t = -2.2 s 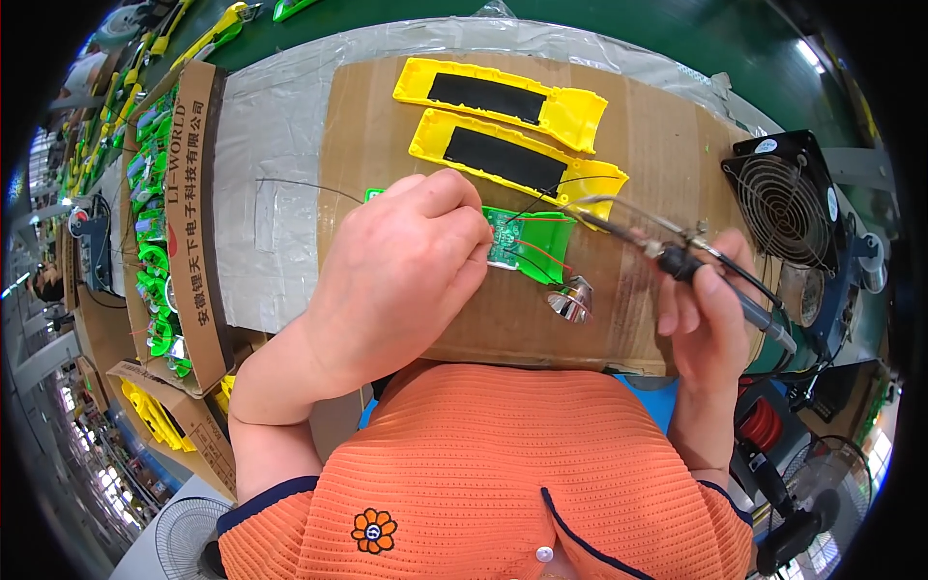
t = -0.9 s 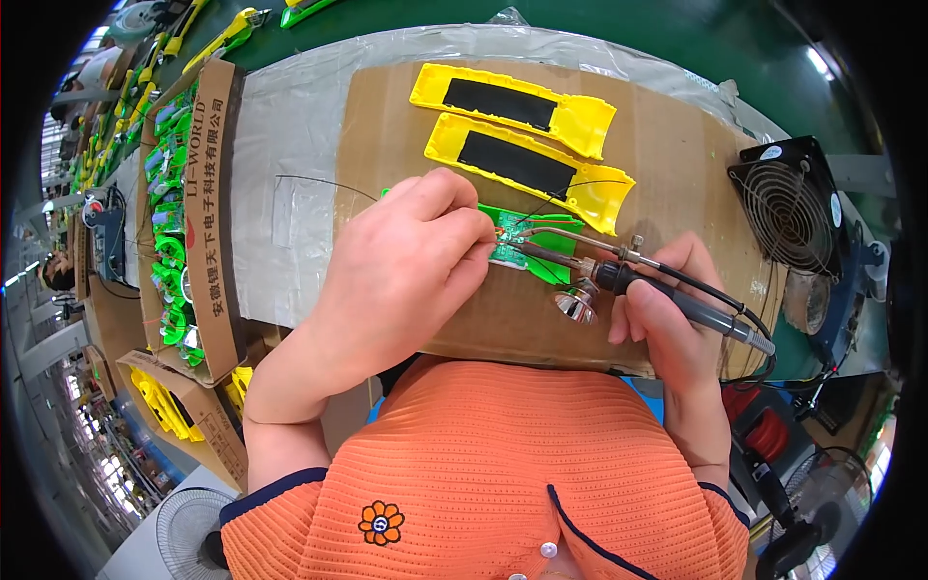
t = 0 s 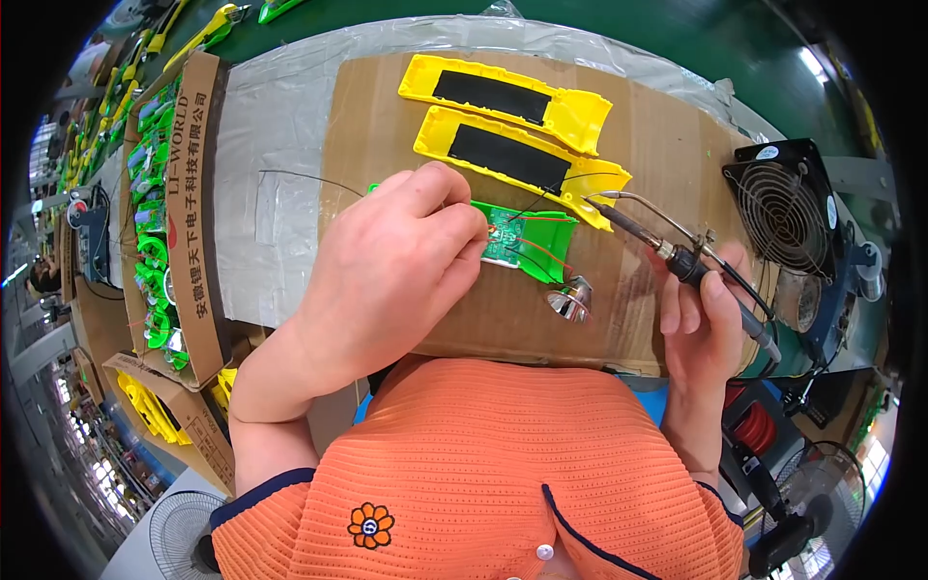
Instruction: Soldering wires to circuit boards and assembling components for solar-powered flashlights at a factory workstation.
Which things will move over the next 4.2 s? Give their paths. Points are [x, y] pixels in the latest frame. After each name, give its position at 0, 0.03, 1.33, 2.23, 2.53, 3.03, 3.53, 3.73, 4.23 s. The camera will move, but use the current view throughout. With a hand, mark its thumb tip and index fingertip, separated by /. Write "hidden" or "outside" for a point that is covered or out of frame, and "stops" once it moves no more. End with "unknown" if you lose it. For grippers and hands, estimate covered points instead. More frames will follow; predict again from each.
soldering iron with solder feeder: [686, 265] [687, 264] [682, 240] [665, 277] [659, 272] [649, 271] [651, 272] [662, 275] [698, 284]
yellow flashlight shell with solar panel: [515, 159] [515, 159] [527, 165] [606, 244] stops
green flashlight housing with circuit board: [496, 236] [496, 236] [517, 274] stops
left hand: [469, 244]/[467, 233] [468, 244]/[465, 234] [451, 142]/[451, 133] [527, 209]/[528, 207] [527, 211]/[526, 211] [532, 212]/[523, 212] [544, 215]/[522, 213] [543, 212]/[522, 211] [537, 209]/[523, 208]
right hand: [708, 272]/[706, 272] [709, 271]/[706, 272] [709, 252]/[707, 249] [689, 284]/[698, 278] [679, 280]/[692, 275] [670, 279]/[683, 277] [672, 279]/[684, 275] [683, 280]/[691, 277] [718, 293]/[722, 286]

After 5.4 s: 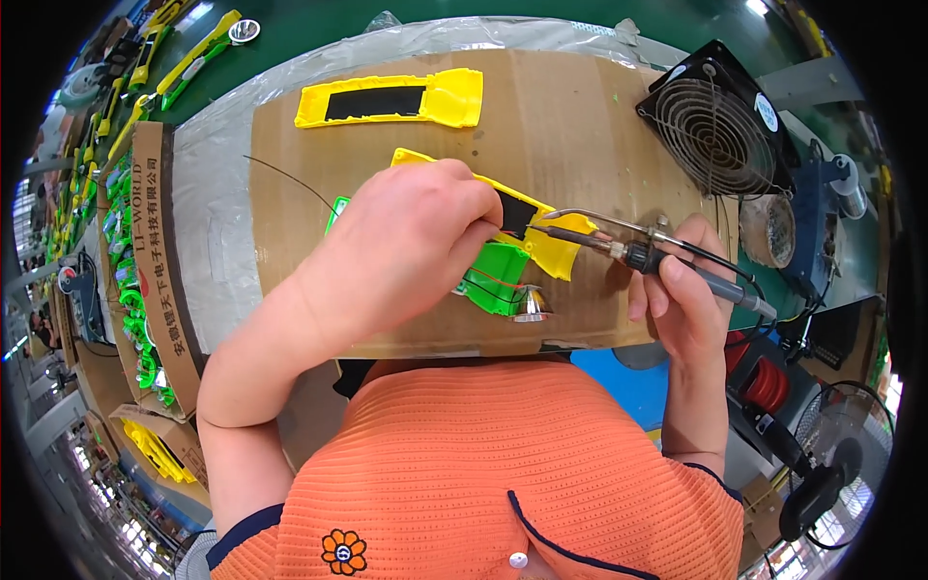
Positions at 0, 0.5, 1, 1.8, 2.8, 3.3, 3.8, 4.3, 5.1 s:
soldering iron with solder feeder: [642, 257] [613, 259] [613, 261] [615, 206] [593, 307] [574, 314] [560, 315] [581, 321] [658, 251]
yellow flashlight shell with solar panel: [505, 210] [523, 215] [523, 215] [489, 198] [446, 185] [446, 185] [446, 185] [446, 185] [417, 250]
green flashlight housing with circuit board: [476, 273] [476, 273] [476, 273] [476, 273] [426, 257] [434, 259] [436, 260] [435, 262] [432, 289]
left hand: [481, 224]/[482, 218] [485, 224]/[476, 222] [489, 219]/[476, 216] [452, 203]/[444, 201] [385, 263]/[401, 246] [405, 270]/[415, 260] [404, 269]/[415, 261] [407, 269]/[414, 261] [384, 287]/[417, 226]
right hand: [673, 258]/[677, 249] [632, 269]/[648, 256] [629, 276]/[644, 263] [649, 216]/[642, 223] [618, 317]/[628, 301] [595, 318]/[614, 311] [577, 323]/[602, 313] [601, 328]/[623, 321] [681, 262]/[681, 274]

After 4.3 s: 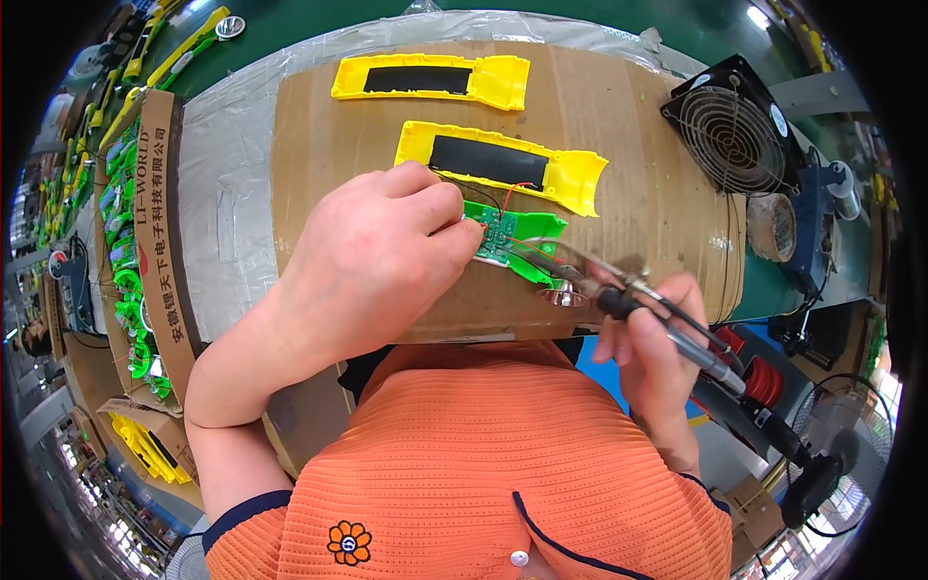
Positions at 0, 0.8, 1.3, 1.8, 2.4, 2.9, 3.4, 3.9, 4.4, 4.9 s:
soldering iron with solder feeder: [618, 302] [681, 241] [673, 241] [685, 232] [684, 223] [690, 231] [685, 293] [571, 286] [551, 282] [549, 282]
yellow flashlight shell with solar panel: [494, 162] [465, 224] outside outside outside outside hidden hidden hidden hidden
green flashlight housing with circuit board: [489, 235] [480, 264] outside [284, 3] [284, 3] [284, 3] [284, 3] hidden hidden hidden
green flashlight housing with circuit board: hidden hidden hidden [96, 232] [127, 205] [263, 204] [426, 274] stops
left hand: [448, 245]/[460, 236] [417, 266]/[461, 202] [339, 14]/outside [214, 110]/[215, 86] [118, 227]/[114, 202] [246, 231]/[240, 181] [401, 294]/[411, 272] [402, 274]/[411, 263] stops
right hand: [638, 307]/[656, 302] [703, 251]/[702, 262] [690, 249]/[695, 257] [703, 241]/[695, 252] [700, 236]/[696, 247] [707, 244]/[701, 264] [708, 306]/[701, 293] [603, 286]/[618, 275] [576, 285]/[594, 274] [574, 286]/[590, 276]

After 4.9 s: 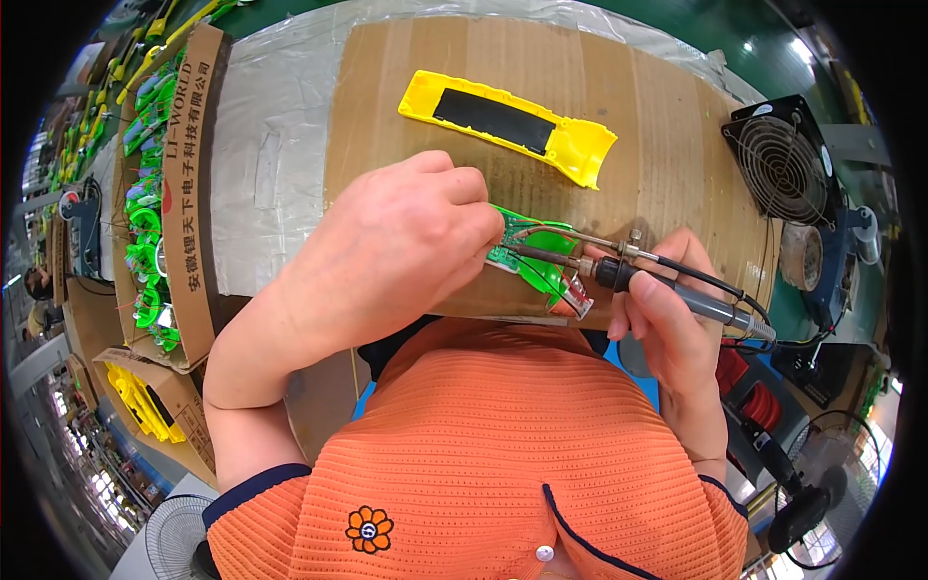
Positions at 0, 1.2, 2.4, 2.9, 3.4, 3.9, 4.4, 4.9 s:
soldering iron with solder feeder: [613, 273] [699, 268] [709, 247] [681, 226] [665, 245] [656, 244] [664, 241] [655, 243]
yellow flashlight shell with solar panel: [503, 123] [503, 123] [503, 123] [600, 202] [616, 218] stops
green flashlight housing with circuit board: [508, 244] [506, 241] [541, 243] stops
left hand: [475, 242]/[475, 234] [471, 240]/[473, 234] [517, 229]/[538, 215] [511, 186]/[518, 177] [537, 187]/[543, 186] stops
right hand: [638, 279]/[652, 272] [724, 275]/[721, 275] [731, 254]/[729, 260] [701, 234]/[706, 230] [690, 249]/[698, 245] [675, 248]/[688, 246] [684, 246]/[692, 245] [675, 246]/[685, 243]

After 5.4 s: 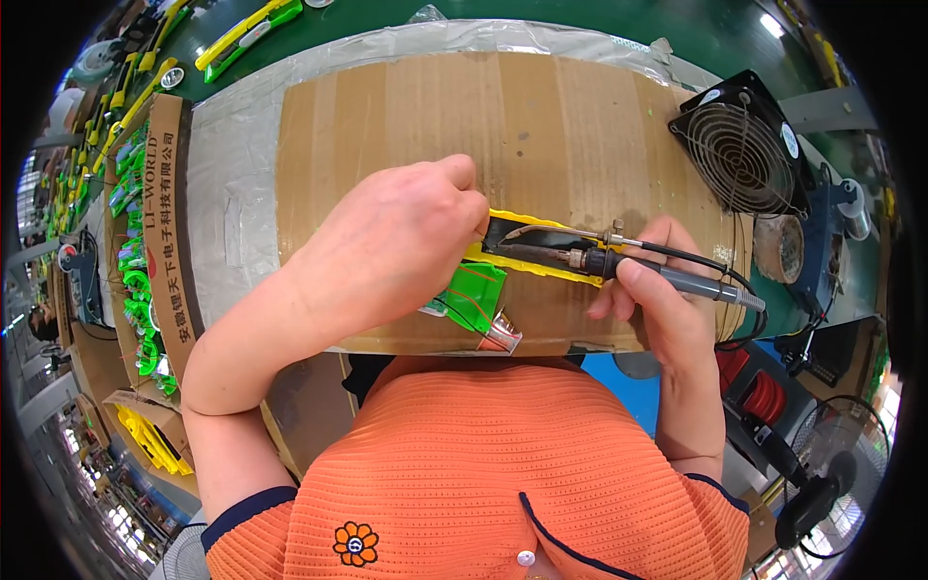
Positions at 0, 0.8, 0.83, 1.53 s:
soldering iron with solder feeder: [602, 262] [630, 265] [633, 265] [620, 267]
yellow flashlight shell with solar panel: [544, 246] [544, 246] [544, 246] [510, 232]
left hand: [455, 230]/[457, 228] [459, 227]/[459, 224] [458, 228]/[457, 224] [502, 276]/[508, 266]
right hand: [624, 264]/[635, 260] [653, 268]/[663, 264] [657, 269]/[666, 265] [646, 275]/[641, 267]

